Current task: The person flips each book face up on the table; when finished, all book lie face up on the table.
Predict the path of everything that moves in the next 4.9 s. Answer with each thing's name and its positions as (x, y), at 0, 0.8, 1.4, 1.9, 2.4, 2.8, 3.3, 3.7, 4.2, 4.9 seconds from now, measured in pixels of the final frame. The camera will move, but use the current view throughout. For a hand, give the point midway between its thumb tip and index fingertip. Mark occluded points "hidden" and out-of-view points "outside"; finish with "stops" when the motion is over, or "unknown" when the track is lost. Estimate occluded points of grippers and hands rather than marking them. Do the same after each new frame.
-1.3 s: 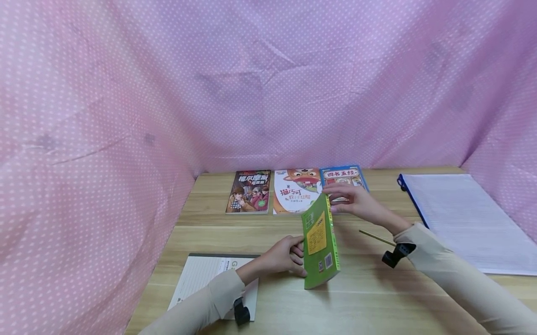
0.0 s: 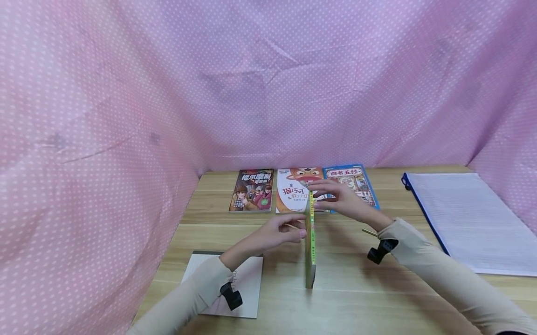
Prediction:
green book: (310, 239) (307, 238) (302, 239) (298, 240) (294, 241) (290, 243) (286, 245) (286, 248) (293, 249) (304, 250)
left hand: (305, 227) (299, 221) (292, 219) (286, 220) (277, 222) (269, 226) (263, 232) (263, 239) (268, 242) (278, 244)
right hand: (310, 198) (300, 200) (296, 213) (296, 219) (296, 223) (294, 227) (293, 229) (297, 232) (304, 233) (314, 234)

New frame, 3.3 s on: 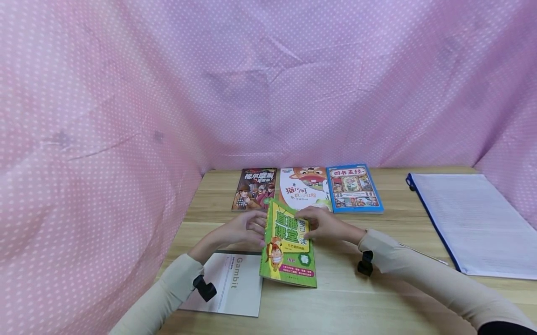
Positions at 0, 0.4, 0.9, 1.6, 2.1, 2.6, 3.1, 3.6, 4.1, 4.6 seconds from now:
green book: (289, 245) (289, 247) (296, 249) (307, 250) (314, 249) (322, 249) (325, 249) stops
left hand: (265, 231) (266, 238) (270, 242) (281, 244) (289, 245) (296, 247) (298, 246) stops
right hand: (296, 229) (299, 232) (307, 233) (317, 234) (325, 233) (332, 232) (335, 232) stops

